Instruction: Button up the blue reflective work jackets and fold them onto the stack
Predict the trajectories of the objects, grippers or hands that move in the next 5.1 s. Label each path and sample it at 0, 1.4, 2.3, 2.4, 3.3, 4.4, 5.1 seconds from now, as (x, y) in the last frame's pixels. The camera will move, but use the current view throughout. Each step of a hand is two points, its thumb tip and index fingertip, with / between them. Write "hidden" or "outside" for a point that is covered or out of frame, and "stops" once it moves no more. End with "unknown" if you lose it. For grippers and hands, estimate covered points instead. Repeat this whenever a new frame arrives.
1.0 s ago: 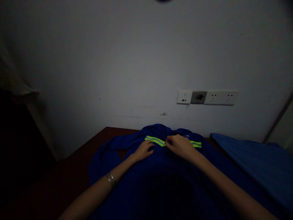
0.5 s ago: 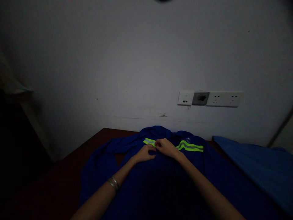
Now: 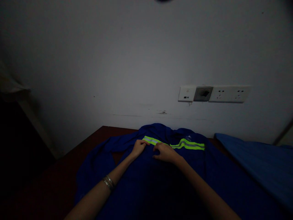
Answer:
left hand: (145, 145)/(151, 145) (154, 151)/(156, 149) (153, 151)/(156, 151) (153, 149)/(155, 149) (152, 146)/(154, 147) (152, 145)/(153, 146) (153, 146)/(149, 145)
right hand: (155, 157)/(154, 151) (159, 139)/(157, 138) unknown

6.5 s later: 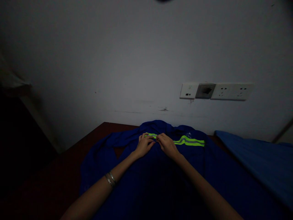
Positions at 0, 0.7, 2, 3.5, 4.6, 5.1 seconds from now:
left hand: (155, 143)/(157, 142) (155, 144)/(155, 143) (197, 153)/(196, 154) (193, 143)/(195, 146) (191, 153)/(191, 153) (192, 154)/(190, 154)
right hand: (159, 140)/(156, 141) (178, 129)/(173, 125) (214, 144)/(207, 142) (196, 146)/(192, 144) (194, 144)/(192, 142) (193, 141)/(195, 148)

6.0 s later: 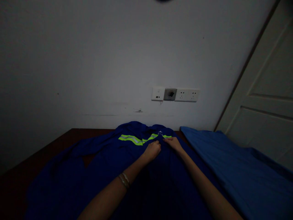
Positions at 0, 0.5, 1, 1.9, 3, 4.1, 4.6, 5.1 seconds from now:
left hand: (160, 148)/(159, 150) (160, 146)/(161, 148) (161, 143)/(161, 143) (161, 143)/(161, 143) (161, 144)/(161, 144) (166, 144)/(163, 138) (165, 144)/(163, 143) (163, 145)/(162, 144)
right hand: (163, 140)/(164, 143) (163, 139)/(165, 144) (164, 136)/(165, 140) (163, 136)/(165, 140) (163, 141)/(163, 139) (163, 141)/(161, 138) stops

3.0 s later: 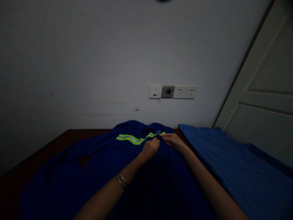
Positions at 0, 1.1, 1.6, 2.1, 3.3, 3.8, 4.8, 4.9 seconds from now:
left hand: (159, 143)/(159, 144) (164, 143)/(161, 137) (163, 143)/(161, 142) (161, 144)/(160, 143) stops
right hand: (161, 140)/(161, 138) (161, 140)/(159, 137) (159, 141)/(159, 135) (159, 142)/(159, 134) (162, 144)/(160, 138) (163, 144)/(161, 137) (164, 143)/(164, 144) (161, 144)/(163, 146)

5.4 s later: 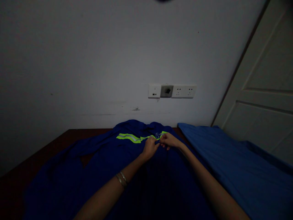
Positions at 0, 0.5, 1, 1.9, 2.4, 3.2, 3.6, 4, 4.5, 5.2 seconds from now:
right hand: (160, 143)/(161, 144) (162, 142)/(162, 143) (164, 142)/(162, 143) (164, 140)/(164, 142) (163, 141)/(165, 142) (162, 140)/(163, 141) (162, 141)/(163, 142) (162, 141)/(162, 142) (164, 140)/(161, 138) (162, 141)/(159, 137)

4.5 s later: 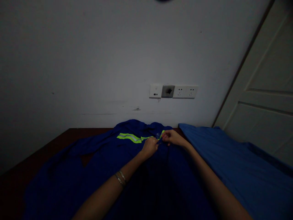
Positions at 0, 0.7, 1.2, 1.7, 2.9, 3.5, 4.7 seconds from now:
left hand: (159, 144)/(159, 144) (161, 145)/(160, 144) (160, 141)/(160, 140) (157, 139)/(159, 138) (163, 140)/(161, 138) (161, 141)/(160, 141) (160, 139)/(162, 141)
right hand: (165, 140)/(162, 138) (163, 141)/(160, 137) (164, 138)/(162, 136) (163, 137)/(161, 136) (164, 136)/(163, 134) (163, 139)/(164, 134) (162, 137)/(166, 134)

